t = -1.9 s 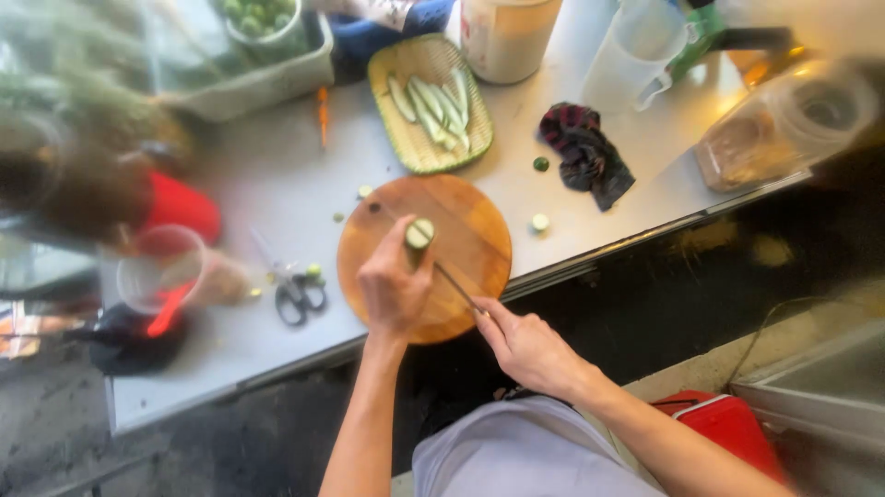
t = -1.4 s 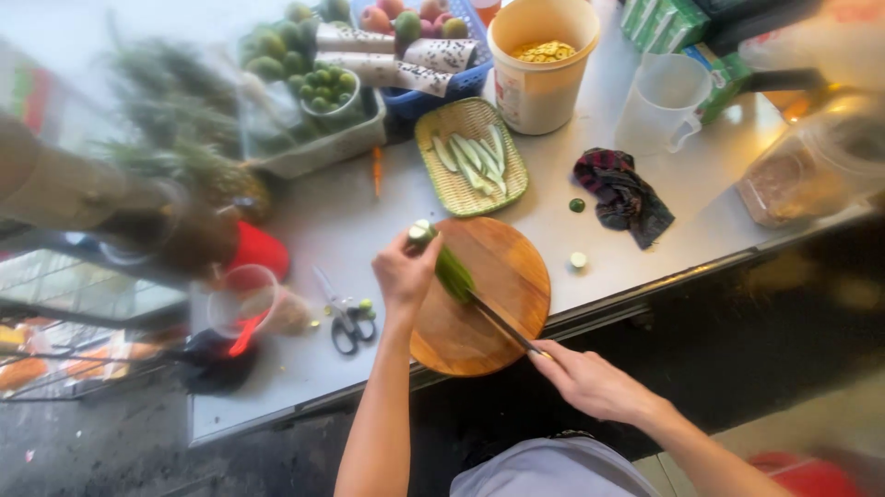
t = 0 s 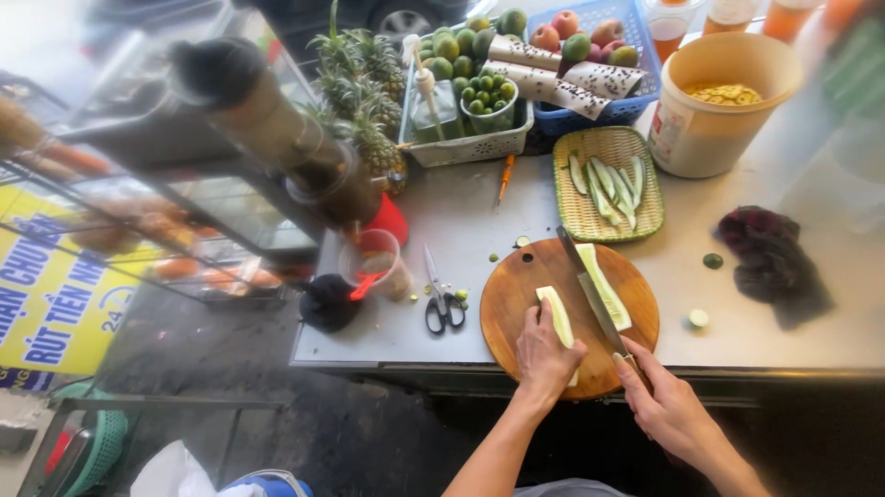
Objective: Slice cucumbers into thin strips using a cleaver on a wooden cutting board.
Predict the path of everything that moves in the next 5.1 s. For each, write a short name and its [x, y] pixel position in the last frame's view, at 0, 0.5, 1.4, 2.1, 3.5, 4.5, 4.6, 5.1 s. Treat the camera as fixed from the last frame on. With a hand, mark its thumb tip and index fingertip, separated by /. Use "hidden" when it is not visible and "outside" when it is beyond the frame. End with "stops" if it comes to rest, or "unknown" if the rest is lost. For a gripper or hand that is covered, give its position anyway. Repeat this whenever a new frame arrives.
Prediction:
cleaver with wooden handle: [595, 301] [579, 291] [573, 319] [575, 325] [570, 316] [565, 322] [574, 334] [564, 318]
left hand: [580, 343]/[541, 296] [562, 326]/[545, 301] [564, 330]/[557, 299] [562, 330]/[555, 296] [559, 329]/[551, 302] [555, 329]/[548, 306] [553, 328]/[545, 305] [556, 335]/[551, 305]
right hand: [617, 367]/[622, 342] [612, 362]/[610, 330] [599, 374]/[598, 356] [610, 387]/[606, 369] [603, 371]/[599, 355] [600, 382]/[597, 366] [610, 389]/[606, 373] [596, 379]/[593, 362]

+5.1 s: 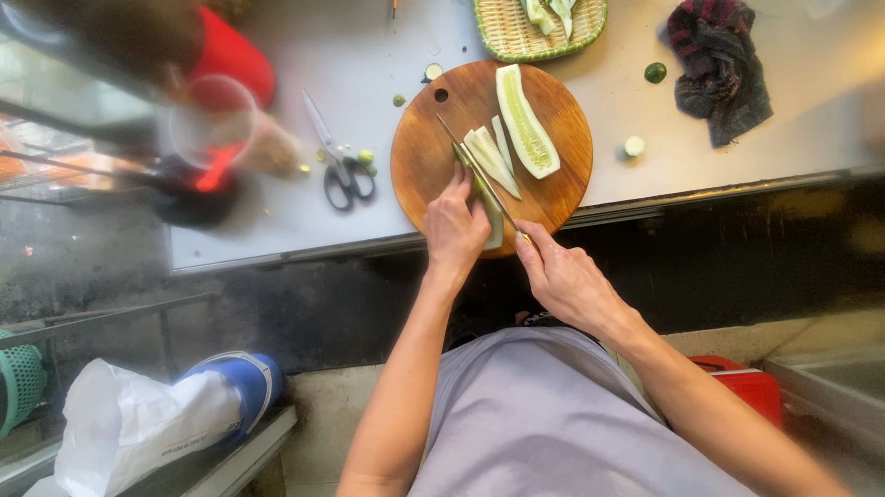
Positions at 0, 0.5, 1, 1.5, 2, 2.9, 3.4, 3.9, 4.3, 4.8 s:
cleaver with wooden handle: [483, 177] [486, 182] [486, 180] [484, 173] [491, 181] [496, 203] [489, 184] [484, 183] [478, 172] [488, 176]

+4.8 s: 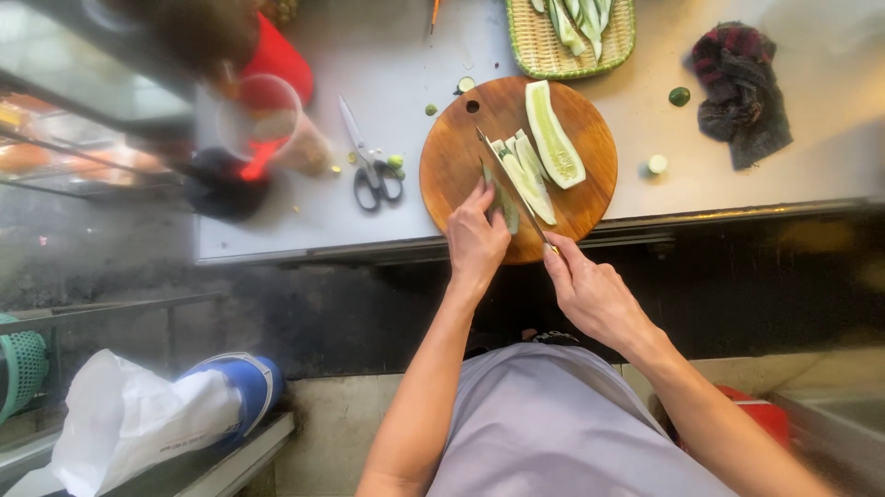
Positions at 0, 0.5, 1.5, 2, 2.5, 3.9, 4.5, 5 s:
right hand: [550, 256]/[547, 237] [547, 263]/[543, 241] [543, 261]/[539, 241] [540, 251]/[534, 229] [551, 253]/[547, 230] [547, 257]/[544, 236] [533, 250]/[530, 229] [533, 252]/[530, 232]

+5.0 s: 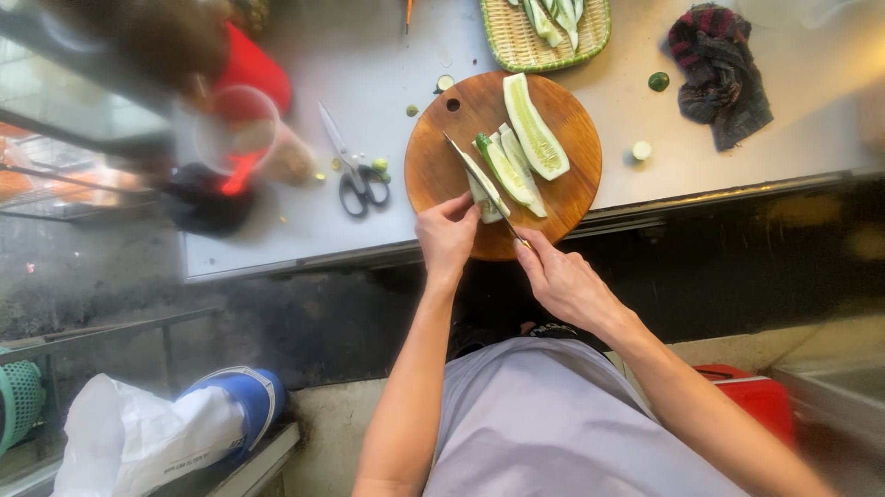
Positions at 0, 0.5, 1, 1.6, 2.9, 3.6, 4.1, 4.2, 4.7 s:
cleaver with wooden handle: [485, 186] [487, 189] [479, 183] [480, 197] [494, 225] [500, 196] [509, 170] [516, 166] [527, 152]
cucumber half: [534, 127] [534, 127] [534, 127] [534, 127] [535, 115] [454, 204] [483, 210] [489, 216] [493, 201]
left hand: [478, 203]/[468, 190] [477, 199]/[469, 187] [477, 202]/[470, 192] [474, 200]/[467, 193] [535, 143]/[558, 126] [466, 168]/[447, 163] [484, 168]/[450, 142] [503, 173]/[472, 141] [515, 172]/[497, 145]
right hand: [523, 250]/[520, 229] [528, 257]/[526, 234] [513, 247]/[512, 226] [520, 261]/[520, 241] [528, 261]/[515, 255] [540, 240]/[537, 226] [554, 239]/[551, 202] [558, 239]/[558, 201] [571, 230]/[571, 188]

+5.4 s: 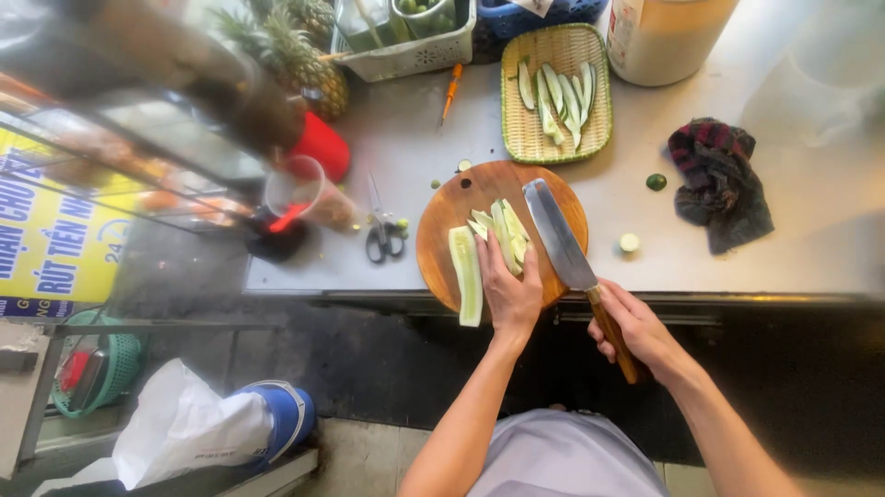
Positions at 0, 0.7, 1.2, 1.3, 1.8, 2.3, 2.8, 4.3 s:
cleaver with wooden handle: [563, 244] [539, 261] [582, 148] [597, 147] [602, 177] [639, 186] [640, 182] hidden
bunch of thin cucumber strips: [506, 235] [514, 224] [541, 94] [558, 119] [539, 93] [539, 93] [539, 93] hidden
single thin cucumber strip: hidden hidden [516, 264] [516, 264] [506, 253] [504, 181] [519, 118] hidden
left hand: [533, 250]/[489, 228] [521, 235]/[505, 208] [575, 113]/[563, 85] [576, 106]/[562, 83] [496, 254]/[504, 243] [519, 183]/[516, 178] [522, 133]/[518, 123] [202, 282]/[207, 276]
right hand: [602, 297]/[587, 281] [560, 315]/[550, 284] [589, 200]/[595, 173] [602, 206]/[609, 181] [613, 237]/[618, 207] [643, 251]/[650, 220] [635, 256]/[650, 224] [321, 125]/[331, 86]

